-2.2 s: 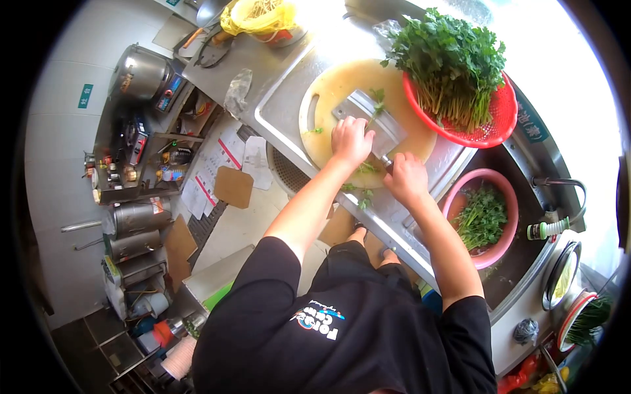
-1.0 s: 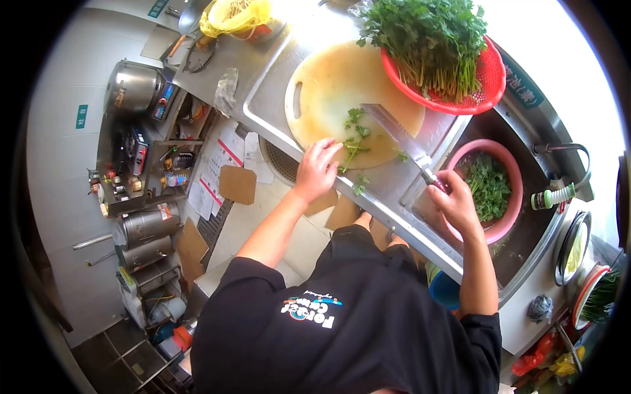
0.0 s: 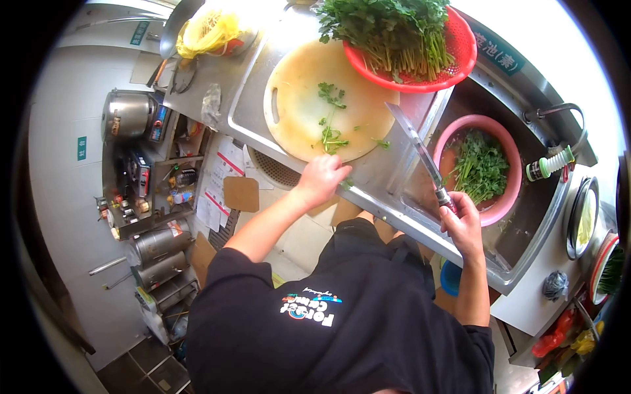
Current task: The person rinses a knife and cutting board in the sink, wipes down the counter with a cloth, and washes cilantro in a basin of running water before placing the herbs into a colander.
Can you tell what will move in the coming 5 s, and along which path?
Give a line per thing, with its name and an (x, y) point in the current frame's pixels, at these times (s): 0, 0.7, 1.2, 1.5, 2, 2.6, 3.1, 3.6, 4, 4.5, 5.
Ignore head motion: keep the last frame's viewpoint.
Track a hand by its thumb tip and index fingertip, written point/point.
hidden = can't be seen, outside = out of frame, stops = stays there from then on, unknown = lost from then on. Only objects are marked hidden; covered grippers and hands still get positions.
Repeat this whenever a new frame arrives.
steel cleaver with dark red handle: (421, 150) (431, 161) (397, 157) (396, 154) (375, 142) (389, 158) (505, 217) (399, 167) (314, 108) (318, 105) (318, 105)
loose cilantro scraps: (331, 130) (331, 130) (352, 134) (343, 135) (349, 126) (380, 139) hidden hidden hidden hidden hidden
left hand: (334, 175)/(347, 169) (379, 148)/(380, 144) (344, 138)/(348, 124) (323, 141)/(312, 119) (362, 133)/(338, 107) (390, 140)/(376, 121) (477, 151)/(476, 145) (388, 184)/(386, 177) (309, 118)/(309, 113) (432, 161)/(437, 152) (470, 165)/(459, 161)
right hand: (442, 208)/(444, 198) (447, 221)/(451, 211) (417, 207)/(417, 203) (414, 194)/(406, 189) (391, 173)/(383, 176) (405, 193)/(394, 199) (490, 254)/(489, 252) (431, 229)/(436, 207) (484, 171)/(502, 177) (466, 174)/(475, 168) (478, 181)/(490, 173)

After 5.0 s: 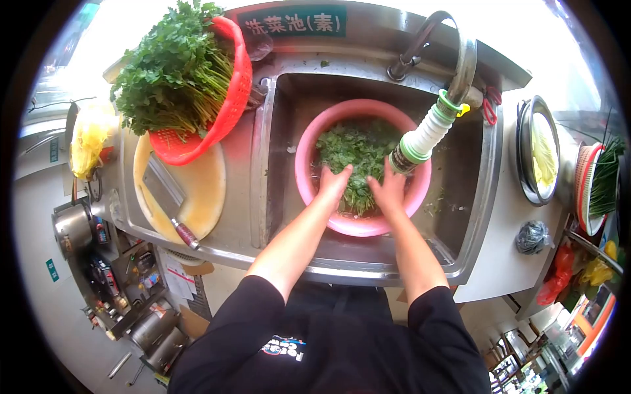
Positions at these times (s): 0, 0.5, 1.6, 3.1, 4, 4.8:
left hand: (350, 167)/(339, 165) (343, 161)/(331, 156) (345, 183)/(336, 171) (349, 170)/(344, 161) (358, 168)/(362, 170) (363, 174)/(370, 177)
right hand: (370, 178)/(384, 161) (375, 174)/(393, 156) (360, 192)/(373, 182) (373, 177)/(383, 168) (355, 179)/(361, 169) (360, 192)/(371, 177)

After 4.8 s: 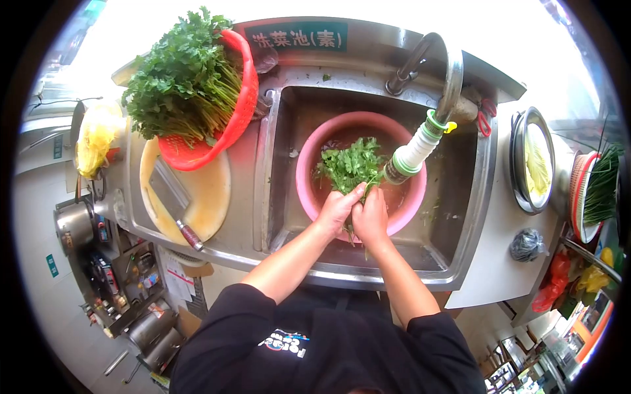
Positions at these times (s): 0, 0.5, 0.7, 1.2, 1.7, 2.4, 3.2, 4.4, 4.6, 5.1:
bunch of cilantro: (353, 177) (354, 182) (353, 175) (206, 73) (186, 79) (197, 96) stops
small cilantro sprigs: hidden hidden hidden hidden (314, 197) (314, 197) (315, 177) (364, 218) (354, 217) (325, 193)
left hand: (360, 183)/(367, 186) (359, 196)/(367, 201) (357, 201)/(367, 205) (176, 171)/(169, 130) (180, 125)/(181, 108) (134, 161)/(129, 155) (274, 214)/(276, 208) (248, 220)/(250, 215) (280, 233)/(283, 227) (279, 241)/(282, 235)
right hand: (357, 200)/(368, 186) (360, 210)/(369, 194) (360, 213)/(369, 192) (224, 171)/(201, 127) (205, 108)/(209, 92) (348, 151)/(348, 147) (315, 160)/(316, 161) (371, 219)/(365, 207) (361, 222)/(361, 218) (328, 199)/(327, 203)

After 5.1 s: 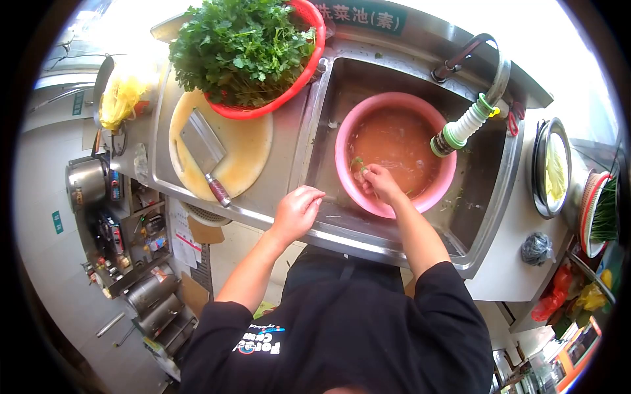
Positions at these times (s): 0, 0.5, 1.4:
small cilantro sprigs: (359, 166) (356, 146) (264, 51)
left hand: (318, 201)/(321, 195) (305, 208)/(309, 203) (265, 197)/(268, 191)
right hand: (363, 171)/(361, 174) (358, 142)/(356, 141) (276, 62)/(275, 44)

